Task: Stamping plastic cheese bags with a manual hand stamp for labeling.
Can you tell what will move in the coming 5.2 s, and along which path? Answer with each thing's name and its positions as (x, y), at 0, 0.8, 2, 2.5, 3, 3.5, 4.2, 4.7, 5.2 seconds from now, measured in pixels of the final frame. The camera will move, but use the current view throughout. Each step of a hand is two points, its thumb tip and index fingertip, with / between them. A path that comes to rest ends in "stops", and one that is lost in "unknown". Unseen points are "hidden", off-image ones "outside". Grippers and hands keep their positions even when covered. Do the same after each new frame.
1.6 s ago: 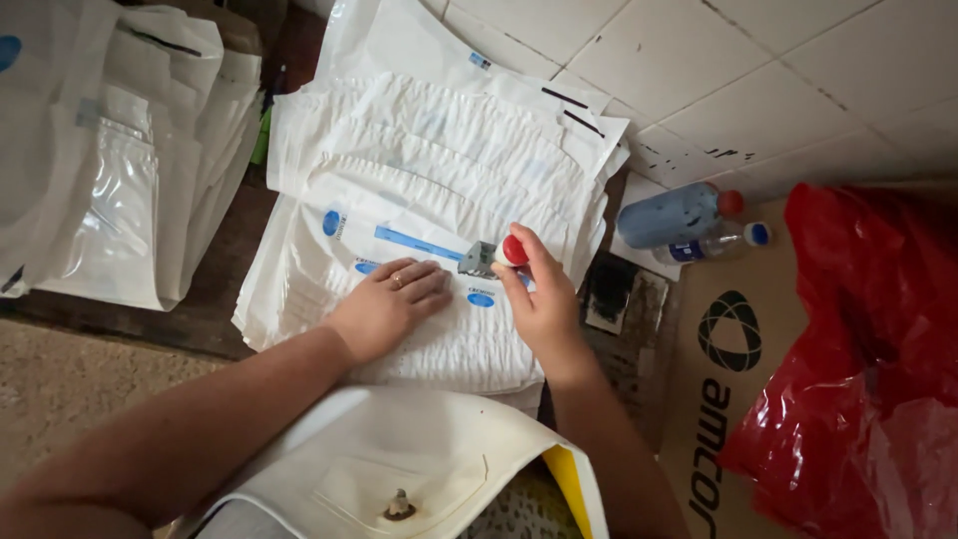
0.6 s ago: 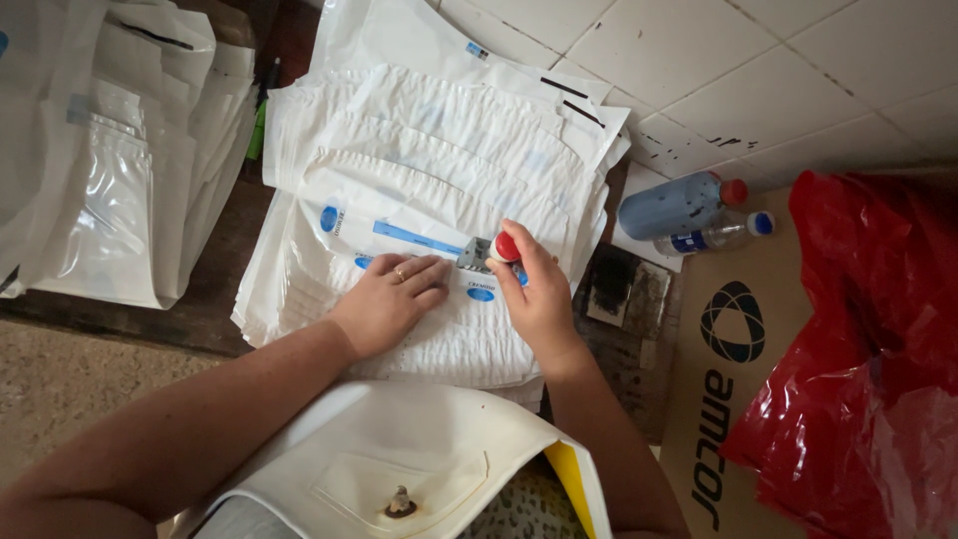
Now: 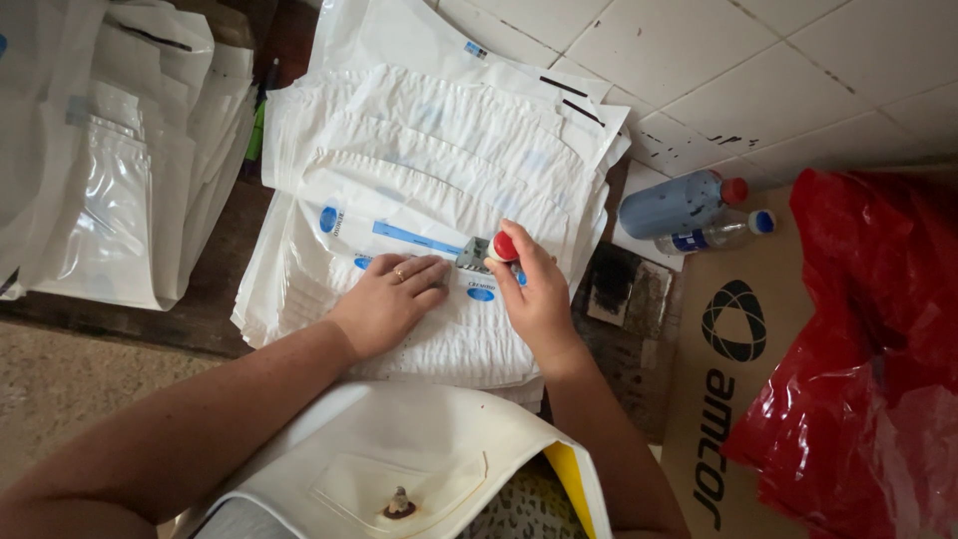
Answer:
hand stamp with red and white handle: (489, 252) (550, 232) (666, 287) (652, 261) (656, 281) (488, 292) (492, 303) (557, 285) (484, 308)
white plastic cheese bag with blue label: (427, 279) (427, 279) (438, 230) (452, 203) (441, 205) hidden hidden hidden hidden
white plastic cheese bag with blue label: hidden hidden (423, 305) (423, 305) (421, 291) (442, 253) (442, 217) (441, 185) hidden
white plastic cheese bag with blue label: hidden hidden hidden hidden hidden hidden (418, 319) (424, 289) (434, 259)
left hand: (433, 300)/(445, 291) (429, 302)/(442, 293) (433, 226)/(429, 231) (445, 192)/(460, 176) (397, 287)/(402, 278) (441, 262)/(447, 251) (412, 205)/(413, 195) (397, 293)/(395, 287) (438, 311)/(454, 298)
right hand: (487, 260)/(505, 224) (562, 239)/(598, 195) (670, 293)/(706, 274) (650, 270)/(678, 243) (669, 290)/(713, 271) (487, 300)/(507, 266) (491, 319)/(515, 286) (575, 300)/(615, 262) (475, 314)/(495, 283)

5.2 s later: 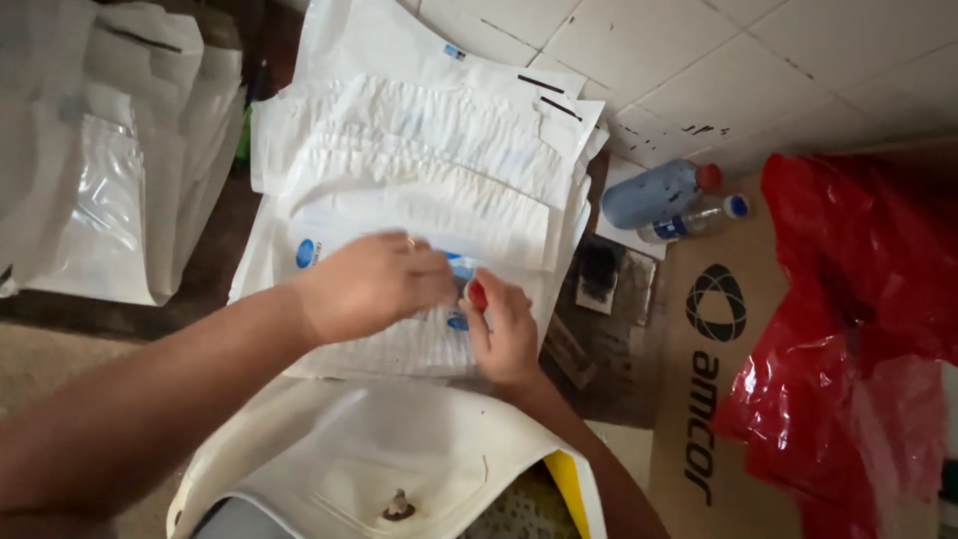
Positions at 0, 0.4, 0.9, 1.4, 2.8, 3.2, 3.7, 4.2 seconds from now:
hand stamp with red and white handle: (470, 296) (562, 281) (473, 318) (609, 265) (551, 296) (459, 304) (555, 324) (569, 353)
white plastic cheese bag with blue label: (419, 247) (417, 207) hidden hidden hidden hidden hidden hidden
white plastic cheese bag with blue label: (407, 341) (407, 299) (430, 229) (420, 175) hidden hidden hidden hidden
white plastic cheese bag with blue label: hidden hidden (404, 327) (410, 282) (423, 192) (419, 202) stops
left hand: (425, 297)/(440, 285) (383, 302)/(386, 295) (393, 224)/(396, 205) (372, 306)/(382, 286) (347, 188)/(343, 181) (385, 335)/(404, 306) (330, 338)/(349, 301) (280, 320)/(295, 315)
right hand: (461, 303)/(480, 271) (581, 286)/(615, 254) (469, 337)/(490, 302) (630, 276)/(660, 252) (574, 301)/(610, 269) (454, 318)/(473, 284) (578, 331)/(613, 299) (595, 365)/(618, 332)

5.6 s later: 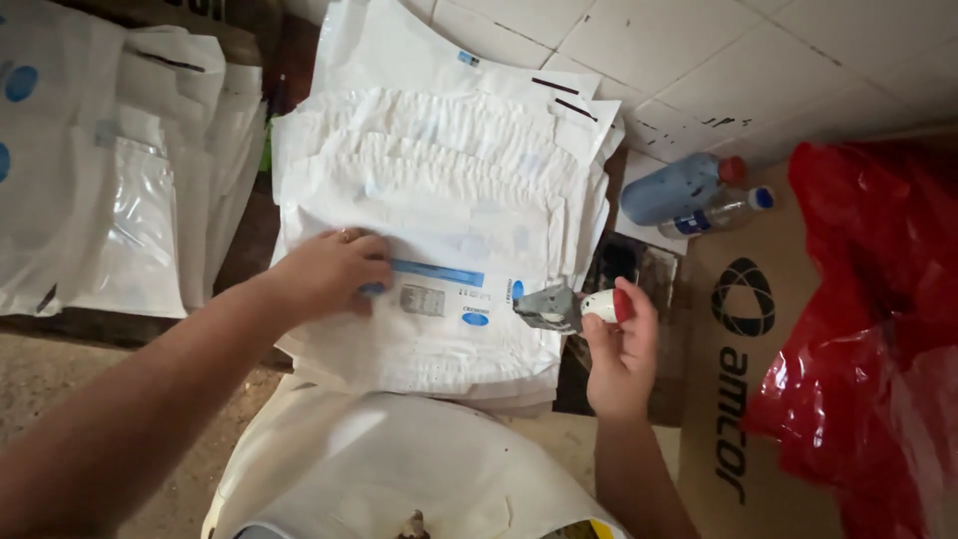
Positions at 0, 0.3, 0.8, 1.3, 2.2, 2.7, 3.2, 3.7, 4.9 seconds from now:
hand stamp with red and white handle: (572, 307) (562, 321) (502, 275) (561, 303) (504, 264) (671, 253) (650, 243) (597, 249) (514, 264)
white plastic cheese bag with blue label: (424, 284) (424, 246) hidden hidden hidden hidden hidden hidden hidden
white plastic cheese bag with blue label: hidden (425, 319) (425, 319) (433, 298) (449, 255) hidden hidden hidden hidden
white plastic cheese bag with blue label: hidden hidden hidden hidden (428, 343) (437, 266) (457, 221) (450, 208) hidden
white plastic cheese bag with blue label: hidden hidden hidden hidden hidden hidden (442, 297) (442, 297) (440, 269)
left hand: (369, 316)/(384, 284) (379, 262)/(383, 262) (375, 324)/(398, 297) (387, 324)/(400, 295) (460, 285)/(469, 266) (404, 286)/(401, 285) (416, 223)/(410, 220) (423, 286)/(450, 217) (410, 312)/(434, 299)
right hand: (594, 319)/(627, 287) (575, 332)/(611, 294) (509, 280)/(530, 243) (581, 319)/(612, 278) (494, 274)/(511, 241) (683, 263)/(719, 237) (654, 254)/(681, 228) (618, 260)/(650, 228) (512, 275)/(532, 237)

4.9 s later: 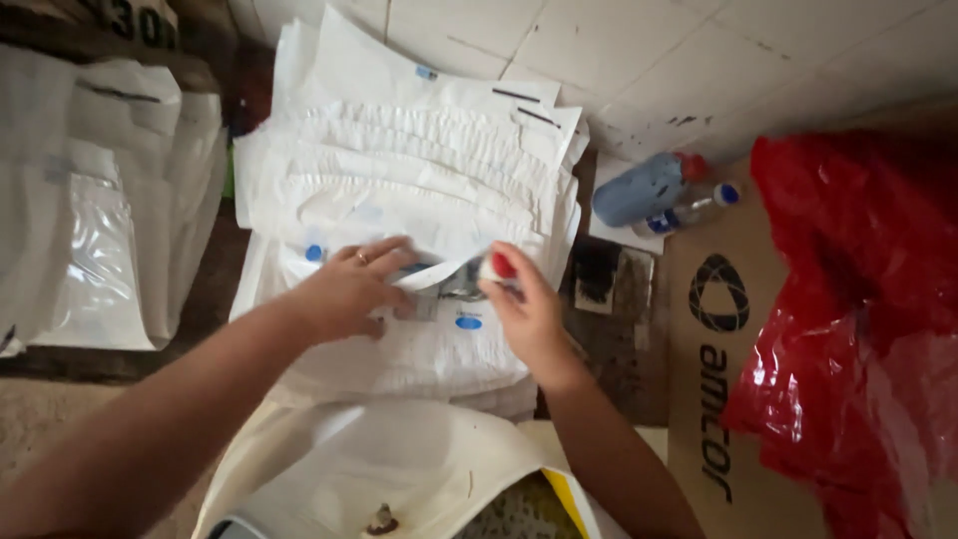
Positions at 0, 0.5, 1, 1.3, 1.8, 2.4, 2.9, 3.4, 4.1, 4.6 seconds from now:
hand stamp with red and white handle: (482, 273) (488, 304) (540, 256) (644, 246) (627, 241) (493, 300) (527, 277) (493, 337) (538, 284) (471, 318)
white plastic cheese bag with blue label: (412, 281) (423, 238) hidden hidden hidden hidden hidden hidden hidden hidden
white plastic cheese bag with blue label: hidden (405, 323) (406, 297) (413, 290) (407, 282) (418, 237) (409, 205) hidden hidden hidden
white plastic cheese bag with blue label: hidden hidden hidden hidden hidden (403, 332) (403, 332) (406, 295) hidden hidden
white plastic cheese bag with blue label: hidden hidden hidden hidden hidden hidden hidden (402, 351) (411, 307) (420, 254)
left hand: (383, 326)/(406, 312) (405, 251)/(403, 248) (373, 330)/(389, 310) (387, 310)/(385, 307) (388, 304)/(387, 303) (418, 301)/(428, 213) (378, 330)/(392, 310) (387, 275)/(396, 278) (380, 324)/(385, 309) (415, 231)/(420, 216)
right hand: (482, 283)/(498, 245) (497, 319)/(519, 282) (553, 262)/(581, 226) (651, 252)/(680, 222) (627, 254)/(650, 227) (509, 311)/(530, 273) (544, 284)/(575, 246) (504, 346)/(525, 305) (557, 292)/(585, 253) (469, 323)/(482, 290)

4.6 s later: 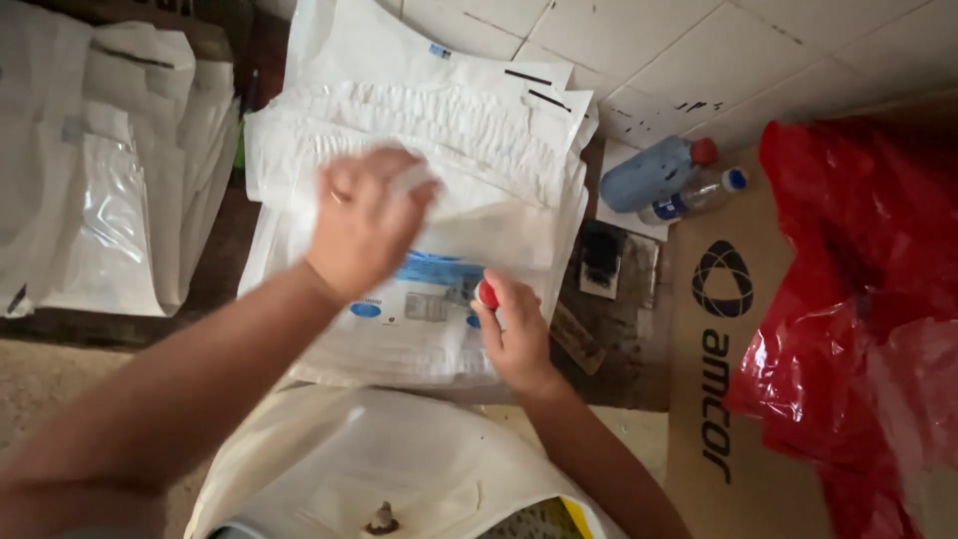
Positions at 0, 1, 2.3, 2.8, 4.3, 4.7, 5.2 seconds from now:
hand stamp with red and white handle: (479, 292) (626, 231) (576, 289) (523, 330) (474, 292) (590, 242) (625, 237)
white plastic cheese bag with blue label: (416, 314) (442, 215) (429, 192) (429, 192) hidden hidden hidden
white plastic cheese bag with blue label: hidden (420, 305) (420, 305) (422, 260) hidden hidden hidden
white plastic cheese bag with blue label: hidden hidden hidden (413, 323) (427, 241) (417, 209) hidden
white plastic cheese bag with blue label: hidden hidden hidden hidden hidden (405, 288) (425, 224)
left hand: (429, 199)/(434, 186) (413, 222)/(411, 200) (361, 349)/(389, 307) (378, 249)/(380, 251) (431, 272)/(436, 263) (377, 309)/(378, 294) (382, 231)/(381, 229)
right hand: (476, 297)/(491, 265) (632, 241)/(656, 215) (588, 299)/(627, 258) (530, 345)/(560, 303) (470, 298)/(485, 269) (599, 252)/(635, 219) (629, 242)/(652, 216)

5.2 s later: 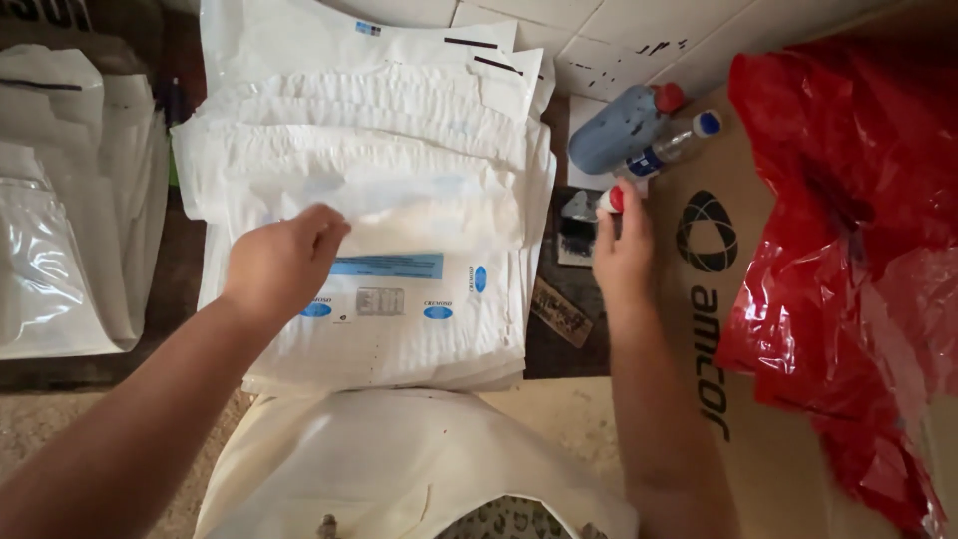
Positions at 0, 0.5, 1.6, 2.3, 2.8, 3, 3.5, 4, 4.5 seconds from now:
hand stamp with red and white handle: (596, 205) (607, 191) (439, 292) (525, 275) (428, 303) (437, 274) (628, 202) (600, 197) (548, 237)
white plastic cheese bag with blue label: (382, 311) (382, 311) (379, 234) hidden hidden hidden hidden hidden hidden
white plastic cheese bag with blue label: hidden hidden (376, 321) (385, 287) (384, 232) (371, 236) hidden hidden hidden
white plastic cheese bag with blue label: hidden hidden hidden hidden (370, 335) (370, 335) (376, 302) (380, 213) (380, 187)
left hand: (336, 237)/(336, 233) (379, 304)/(401, 226) (352, 237)/(348, 237) (356, 322)/(361, 307) (370, 245)/(367, 234) (382, 352)/(405, 329) (346, 314)/(342, 308) (341, 200)/(335, 192) (375, 287)/(395, 213)
right hand: (600, 210)/(620, 180) (611, 199)/(637, 166) (440, 302)/(450, 265) (545, 277)/(571, 236) (429, 311)/(436, 279) (443, 284)/(455, 239) (636, 209)/(667, 176) (606, 207)/(626, 171) (567, 242)/(600, 204)

